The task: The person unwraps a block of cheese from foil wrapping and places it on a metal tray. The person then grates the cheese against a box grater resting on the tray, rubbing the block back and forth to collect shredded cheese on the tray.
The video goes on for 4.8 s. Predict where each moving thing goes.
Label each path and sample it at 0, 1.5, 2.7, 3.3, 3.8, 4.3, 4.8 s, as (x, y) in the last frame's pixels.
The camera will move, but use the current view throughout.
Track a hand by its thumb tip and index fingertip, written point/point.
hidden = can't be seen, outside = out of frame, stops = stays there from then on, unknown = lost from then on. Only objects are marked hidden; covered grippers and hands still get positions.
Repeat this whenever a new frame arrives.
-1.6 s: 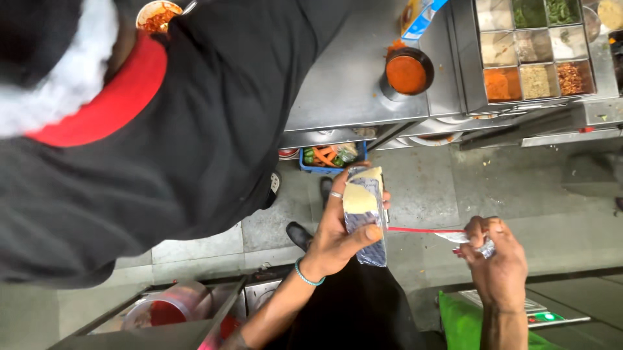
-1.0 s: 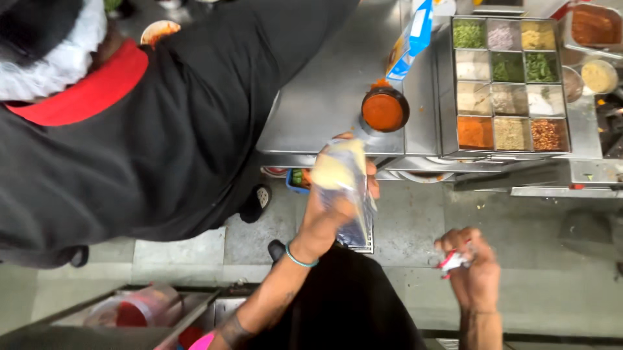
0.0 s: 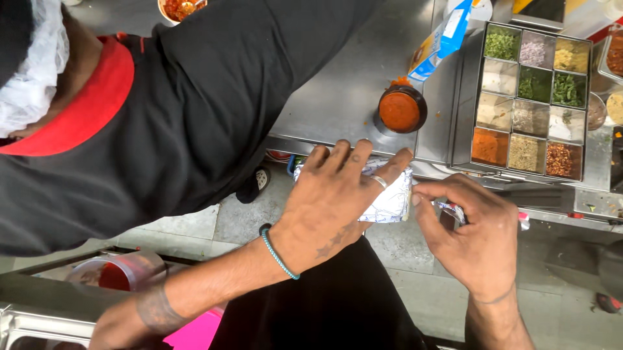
large cheese block: (375, 192) (331, 202) (155, 92) outside outside outside outside
printed foil wrapper: (386, 196) (340, 205) (251, 126) (261, 55) (97, 18) (98, 10) (139, 21)
left hand: (358, 219)/(408, 150) (345, 236)/(349, 159) (106, 71)/(153, 58) outside outside outside outside
right hand: (417, 196)/(422, 187) (380, 199)/(383, 202) (294, 113)/(288, 120) (294, 20)/(292, 35) outside outside outside

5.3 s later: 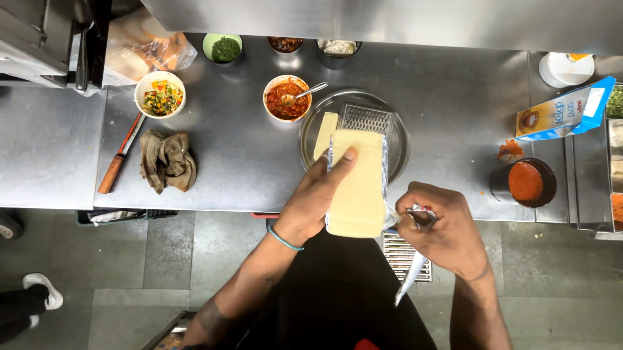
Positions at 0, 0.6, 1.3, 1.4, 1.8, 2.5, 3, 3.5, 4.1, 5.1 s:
large cheese block: (356, 183) (344, 187) (342, 216) (342, 212) (348, 216) (346, 189) (344, 186) (331, 179) (341, 148) (411, 124)
printed foil wrapper: (417, 243) (391, 244) (460, 208) (461, 207) (460, 213) (402, 235) (381, 223) (397, 230) (419, 218) (523, 163)
left hand: (350, 151)/(363, 150) (340, 152)/(363, 162) (344, 192)/(370, 192) (340, 195)/(365, 189) (330, 202)/(361, 185) (317, 163)/(358, 166) (340, 163)/(331, 161) (318, 156)/(351, 153) (315, 127)/(349, 119) (407, 92)/(416, 95)
right hand: (406, 221)/(405, 216) (374, 219)/(383, 222) (496, 183)/(482, 197) (501, 183)/(489, 195) (498, 193)/(483, 185) (419, 185)/(395, 188) (380, 162)/(371, 178) (380, 191)/(377, 203) (440, 244)/(435, 246) (539, 183)/(548, 197)

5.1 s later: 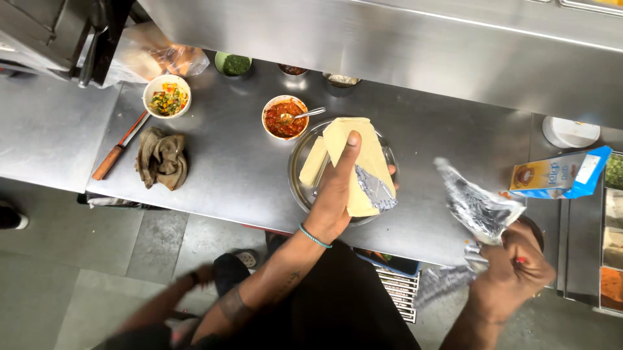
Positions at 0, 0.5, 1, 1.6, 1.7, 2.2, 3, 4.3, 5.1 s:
large cheese block: (359, 167) (351, 178) (330, 162) (310, 146) (311, 147) (315, 158) (308, 160) (313, 167) (306, 152)
printed foil wrapper: (475, 224) (402, 238) (388, 221) (368, 230) (368, 230) (364, 251) (374, 264) (353, 257) (327, 251)
left hand: (352, 137)/(373, 139) (351, 146)/(376, 159) (329, 131)/(350, 141) (329, 132)/(318, 128) (329, 132)/(318, 127) (317, 130)/(337, 140) (292, 124)/(329, 138) (316, 143)/(326, 147) (331, 161)/(291, 129)
right hand: (488, 248)/(494, 264) (418, 214)/(427, 203) (413, 187)/(409, 185) (343, 193)/(346, 187) (344, 194)/(346, 189) (353, 203)/(350, 206) (381, 211)/(376, 215) (362, 186)/(355, 186) (331, 188)/(337, 179)

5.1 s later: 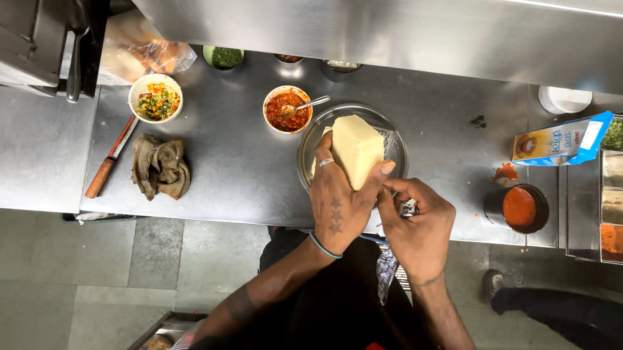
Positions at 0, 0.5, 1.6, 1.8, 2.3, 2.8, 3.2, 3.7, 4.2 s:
left hand: (391, 165)/(333, 132) (390, 166)/(331, 134) (390, 165)/(330, 133) (390, 166)/(331, 133) (391, 168)/(333, 135) (392, 169)/(333, 134) (395, 172)/(334, 134) (389, 174)/(333, 138) (373, 166)/(328, 136)
right hand: (383, 189)/(388, 179) (384, 189)/(387, 181) (383, 191)/(385, 183) (382, 193)/(386, 182) (380, 192)/(385, 186) (383, 193)/(386, 186) (383, 191)/(387, 187) (379, 195)/(382, 191) (379, 198)/(380, 186)

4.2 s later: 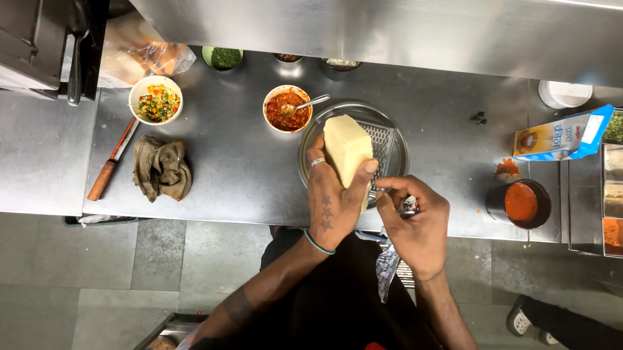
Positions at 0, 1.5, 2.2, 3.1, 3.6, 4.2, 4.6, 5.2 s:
large cheese block: (349, 156) (335, 162) (340, 163) (348, 172) (330, 193) (286, 219) (316, 236) (435, 254)
printed foil wrapper: (389, 255) (415, 264) (406, 253) (419, 229) (457, 220) (468, 283) outside outside
left hand: (374, 162)/(329, 133) (323, 140)/(345, 134) (330, 141)/(356, 136) (347, 149)/(377, 145) (331, 172)/(365, 173) (287, 201)/(327, 207) (318, 224)/(338, 239) (478, 267)/(456, 259)
right hand: (381, 194)/(381, 182) (396, 205)/(402, 222) (410, 189)/(407, 177) (410, 185)/(409, 196) (452, 176)/(451, 180) (500, 244)/(495, 245) outside outside

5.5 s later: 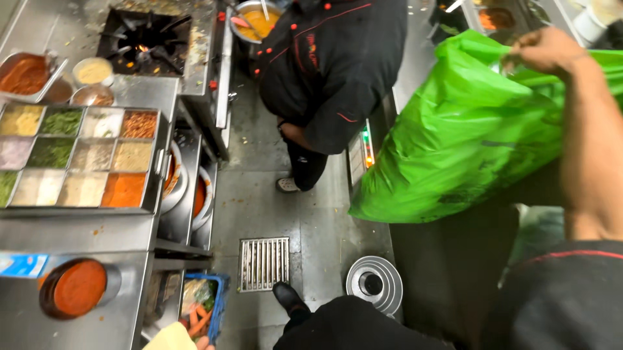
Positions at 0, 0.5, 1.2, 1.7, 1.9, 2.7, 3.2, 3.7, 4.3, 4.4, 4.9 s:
large cheese block: (172, 339) outside outside outside outside outside outside outside outside outside outside
left hand: (175, 293)/(188, 291) outside/(192, 327) outside outside outside outside outside outside outside outside outside
right hand: (504, 59)/(510, 63) (316, 114)/(326, 100) outside outside outside outside outside outside outside outside outside

